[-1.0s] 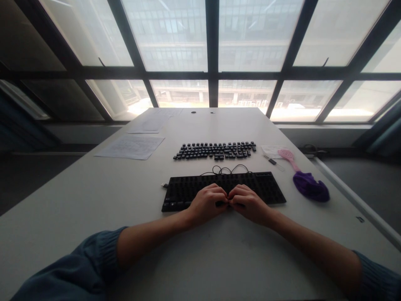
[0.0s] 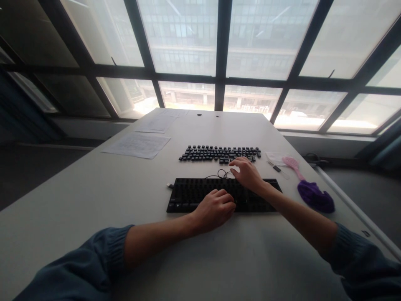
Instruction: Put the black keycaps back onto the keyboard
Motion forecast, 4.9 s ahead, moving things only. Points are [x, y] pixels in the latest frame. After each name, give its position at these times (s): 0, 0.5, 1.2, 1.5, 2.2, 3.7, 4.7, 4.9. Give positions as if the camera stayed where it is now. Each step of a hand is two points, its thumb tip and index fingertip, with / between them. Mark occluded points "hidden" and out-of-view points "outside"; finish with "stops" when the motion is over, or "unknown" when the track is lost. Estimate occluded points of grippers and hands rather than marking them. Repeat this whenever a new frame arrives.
black keycap: [222, 162] [221, 162] [238, 186] [240, 202] [239, 206] hidden hidden hidden
black keycap: [226, 162] [226, 162] [226, 162] [226, 162] [226, 162] [226, 162] [232, 164] [246, 184]
left hand: [234, 209]/[232, 211] [233, 210]/[231, 212] [235, 210]/[233, 209] [235, 209]/[235, 208] [236, 208]/[240, 206] stops
right hand: [232, 169]/[229, 167] [223, 164]/[222, 164] [241, 188]/[238, 185] [243, 203]/[242, 202] [242, 206]/[242, 211] [235, 171]/[232, 170] [234, 165]/[234, 166] [246, 185]/[247, 185]

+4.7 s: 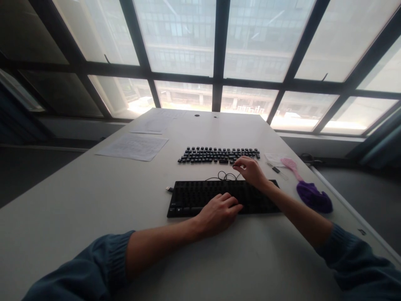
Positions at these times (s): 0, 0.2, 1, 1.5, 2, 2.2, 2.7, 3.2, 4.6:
black keyboard: [226, 196] [226, 196] [226, 196] [226, 196] [226, 196] [226, 196] [226, 196] [225, 197] [208, 201]
black keycap: [232, 166] [247, 185] [250, 201] [246, 205] [247, 207] hidden hidden hidden hidden
left hand: [236, 213]/[242, 209] [237, 212]/[243, 208] [245, 211]/[246, 206] [243, 209]/[245, 206] [244, 210]/[245, 209] [244, 211]/[246, 209] [245, 213]/[247, 209] [242, 208]/[245, 208] [215, 205]/[225, 205]
right hand: [234, 166]/[234, 167] [247, 186]/[248, 186] [252, 201]/[250, 202] [250, 205]/[249, 209] [250, 206]/[252, 214] [249, 206]/[252, 213] [248, 207]/[252, 213] [259, 193]/[256, 195] [245, 182]/[240, 182]

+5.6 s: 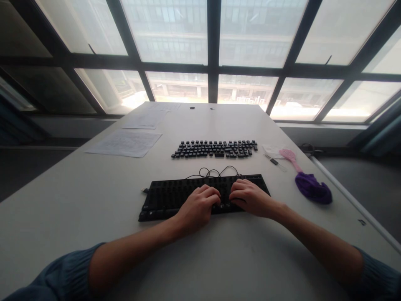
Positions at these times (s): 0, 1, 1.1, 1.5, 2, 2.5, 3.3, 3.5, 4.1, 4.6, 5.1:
left hand: [214, 202]/[220, 206] [218, 207]/[218, 205] [218, 207]/[218, 204] [218, 201]/[218, 204] [221, 199]/[220, 201] [224, 205]/[223, 209] [222, 207]/[227, 211] [221, 207]/[227, 210] [219, 207]/[228, 207] stops
right hand: [232, 200]/[231, 203] [232, 200]/[231, 204] [232, 200]/[232, 205] [234, 202]/[232, 206] [234, 201]/[229, 205] [234, 201]/[232, 206] [234, 201]/[233, 207] [234, 202]/[232, 207] [233, 202]/[232, 207] [232, 208]/[232, 207] [230, 211]/[228, 206]

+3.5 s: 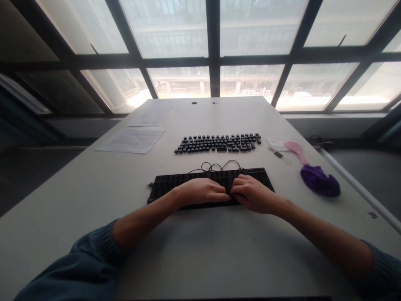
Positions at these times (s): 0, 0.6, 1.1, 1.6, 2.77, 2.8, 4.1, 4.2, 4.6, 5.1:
right hand: [235, 195]/[234, 200] [235, 195]/[234, 200] [234, 200]/[233, 200] [231, 204]/[230, 199] [236, 189]/[235, 187] [236, 188]/[235, 186] [230, 201]/[229, 199] [230, 199]/[229, 198] [230, 201]/[230, 201] [229, 203]/[229, 200]

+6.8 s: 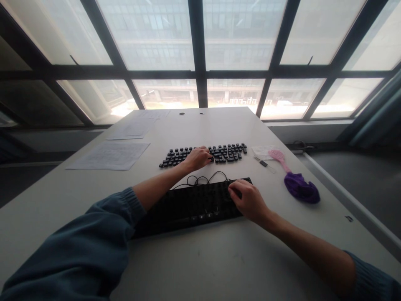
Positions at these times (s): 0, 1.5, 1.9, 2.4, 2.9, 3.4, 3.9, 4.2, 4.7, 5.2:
black keycap: hidden [225, 209] [223, 211] [221, 215] [221, 216] [221, 215] hidden hidden hidden hidden
black keycap: hidden [219, 164] [219, 164] [219, 164] [219, 164] [219, 164] [219, 164] [218, 163] [216, 188] [227, 211]
left hand: [211, 160]/[209, 162] [217, 223]/[220, 215] [217, 220]/[221, 213] stops
right hand: [231, 189]/[229, 193] [227, 211]/[226, 212] [227, 212]/[224, 213] [225, 214]/[224, 217] [226, 214]/[227, 220] [226, 215]/[223, 214] [224, 161]/[223, 161] [222, 162]/[221, 162] [226, 187]/[224, 186] [234, 211]/[232, 211]

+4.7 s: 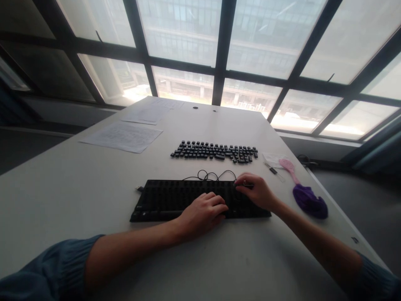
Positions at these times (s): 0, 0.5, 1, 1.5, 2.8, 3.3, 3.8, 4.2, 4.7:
black keycap: [235, 185] [243, 210] [242, 213] [244, 212] hidden hidden hidden hidden hidden
black keycap: hidden hidden hidden hidden hidden [235, 162] [235, 162] [235, 162] [242, 211]
left hand: [224, 217]/[227, 211] [224, 216]/[229, 211] [234, 218]/[238, 214] [235, 215]/[240, 212] [234, 218]/[237, 214] stops
right hand: [237, 186]/[236, 185] [242, 211]/[241, 211] [241, 211]/[242, 217] [242, 211]/[243, 214] [243, 209]/[242, 211] [238, 163]/[235, 163] [238, 161]/[235, 162] [235, 162]/[234, 163] [245, 213]/[246, 214]

